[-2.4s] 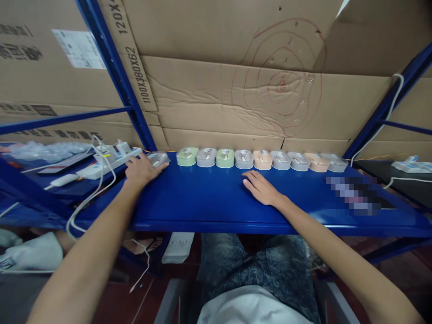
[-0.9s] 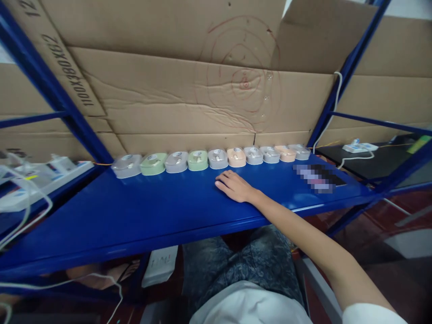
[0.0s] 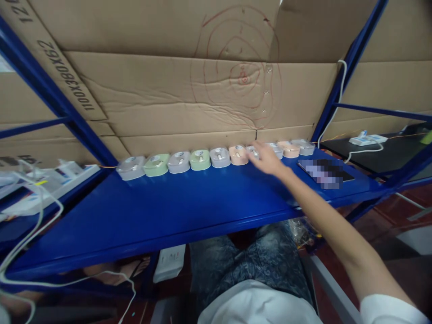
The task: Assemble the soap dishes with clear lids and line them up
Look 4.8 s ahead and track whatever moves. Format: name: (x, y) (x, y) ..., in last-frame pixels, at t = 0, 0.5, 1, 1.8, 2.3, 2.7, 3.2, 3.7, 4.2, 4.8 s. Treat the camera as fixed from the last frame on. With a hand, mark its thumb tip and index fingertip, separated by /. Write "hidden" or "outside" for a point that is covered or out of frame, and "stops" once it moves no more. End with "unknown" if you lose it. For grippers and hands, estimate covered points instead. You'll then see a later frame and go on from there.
grey soap dish shell: (303, 148) (303, 148) (304, 150) (228, 166) (218, 182) (219, 180) (219, 180) (217, 179) (206, 177) (210, 178)
clear oval lid: (303, 143) (303, 143) (304, 146) (229, 159) (219, 176) (220, 173) (221, 172) (233, 163) (243, 169) (241, 171)
right hand: (245, 153)/(244, 149) (303, 145)/(304, 144) (303, 153)/(313, 145) (244, 171)/(244, 157) (225, 191)/(225, 168) (225, 189)/(224, 167) (225, 183)/(225, 166) (235, 169)/(236, 157) (249, 175)/(245, 164) (245, 178)/(239, 167)

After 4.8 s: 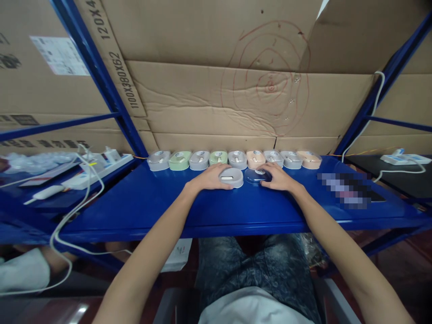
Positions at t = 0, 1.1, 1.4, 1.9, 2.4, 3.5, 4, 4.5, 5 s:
grey soap dish shell: (230, 178) (238, 180) (241, 176) (288, 165) (291, 175) (287, 173) (289, 174) (290, 174) (286, 165)
white soap dish tray: hidden hidden (242, 186) (233, 189) (236, 189) (235, 188) (234, 187) (234, 188) (239, 190)
left hand: (233, 189)/(233, 169) (240, 193)/(243, 167) (239, 194)/(241, 159) (232, 204)/(236, 181) (238, 204)/(239, 180) (235, 202)/(237, 176) (232, 202)/(235, 176) (229, 201)/(231, 182) (234, 205)/(235, 183)
right hand: (261, 183)/(256, 172) (242, 188)/(239, 177) (247, 180)/(247, 174) (296, 170)/(297, 163) (291, 180)/(292, 169) (285, 172)/(288, 159) (286, 179)/(287, 168) (287, 181)/(292, 166) (286, 173)/(288, 159)

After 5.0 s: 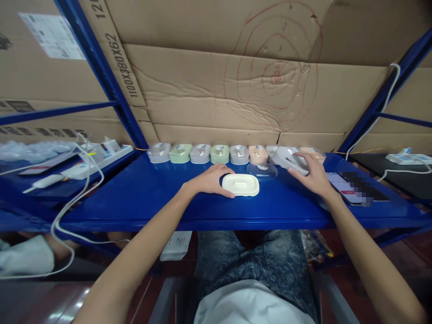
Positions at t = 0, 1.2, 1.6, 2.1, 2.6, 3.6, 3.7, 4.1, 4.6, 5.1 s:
grey soap dish shell: (289, 161) (242, 185) (242, 185) (242, 187) (242, 187) (240, 185) (240, 186) (241, 186) (242, 186) (244, 187)
clear oval lid: (262, 169) (262, 169) (262, 169) (262, 169) (262, 169) (263, 174) (263, 174) (262, 170) (253, 176) (246, 183)
right hand: (288, 169)/(291, 155) (243, 199)/(239, 179) (243, 200)/(239, 180) (243, 201)/(239, 182) (243, 202)/(239, 183) (260, 182)/(261, 169) (261, 182)/(261, 167) (259, 174)/(263, 162) (251, 185)/(249, 164) (245, 194)/(240, 175)

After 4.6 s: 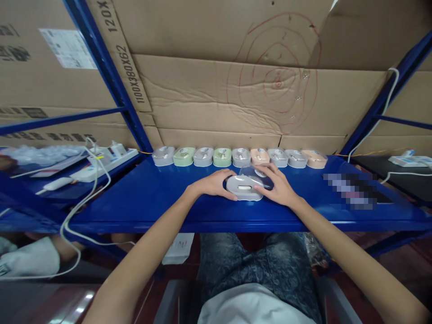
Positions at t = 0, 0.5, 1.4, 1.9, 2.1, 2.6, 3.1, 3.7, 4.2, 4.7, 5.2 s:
grey soap dish shell: (244, 188) (247, 189) (248, 189) (248, 189) (249, 188) (249, 191) (227, 188) (164, 185) (147, 182) stops
clear oval lid: (256, 178) (249, 185) (249, 184) (249, 184) (249, 183) (249, 186) (227, 182) (164, 179) (147, 176) stops
peach soap dish with clear lid: (260, 157) (260, 157) (260, 157) (260, 157) (260, 157) (260, 157) (260, 157) (260, 157) (260, 157) (260, 157) (260, 165)
left hand: (238, 202)/(239, 180) (242, 203)/(241, 180) (245, 202)/(249, 175) (247, 203)/(252, 174) (245, 200)/(251, 173) (251, 190)/(252, 177) (227, 198)/(234, 179) (170, 192)/(170, 175) (155, 188)/(153, 170) (157, 186)/(156, 170) (159, 186)/(158, 171)
right hand: (253, 187)/(252, 167) (248, 197)/(243, 178) (248, 201)/(241, 180) (249, 200)/(245, 177) (250, 199)/(247, 181) (248, 200)/(243, 179) (251, 195)/(248, 179) (251, 191)/(249, 183) (252, 189)/(250, 183) (254, 175)/(257, 157) (255, 175)/(258, 163)

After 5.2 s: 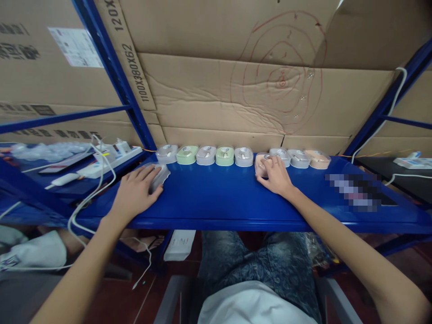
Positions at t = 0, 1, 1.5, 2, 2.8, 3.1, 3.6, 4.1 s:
peach soap dish shell: (318, 160) (318, 160) (318, 161) (300, 167) (254, 181) (250, 178) (251, 182) (240, 179)
clear oval lid: (318, 155) (318, 155) (318, 156) (301, 161) (254, 176) (250, 173) (252, 173) (268, 170)
left hand: (162, 183)/(161, 168) (165, 183)/(164, 165) (165, 183)/(161, 164) (166, 183)/(160, 165) (181, 178)/(174, 159) (241, 184)/(244, 159) (247, 193)/(248, 163) (235, 192)/(235, 173)
right hand: (257, 174)/(260, 163) (281, 158)/(287, 143) (314, 163)/(322, 158) unknown

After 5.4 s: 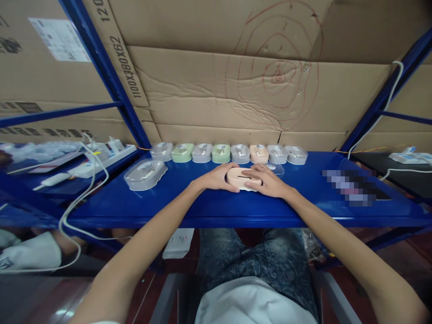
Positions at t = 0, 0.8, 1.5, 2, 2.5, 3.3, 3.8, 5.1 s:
peach soap dish shell: (243, 178) (250, 171) (243, 186) (242, 187) (243, 188) (243, 188) (243, 188) (249, 169)
white soap dish tray: hidden (217, 172) (231, 169) (234, 169) (235, 170) (235, 170) (235, 170) (230, 174)
left hand: (239, 193)/(242, 170) (214, 185)/(212, 170) (228, 175)/(229, 167) (231, 172)/(233, 166) (218, 164)/(219, 167) (219, 166)/(219, 172) (219, 166)/(218, 171) (230, 181)/(232, 159)
right hand: (245, 185)/(240, 173) (251, 179)/(247, 167) (246, 197)/(240, 182) (245, 199)/(237, 183) (261, 166)/(258, 170) (266, 168)/(267, 170) (266, 167)/(266, 170) (249, 182)/(250, 167)

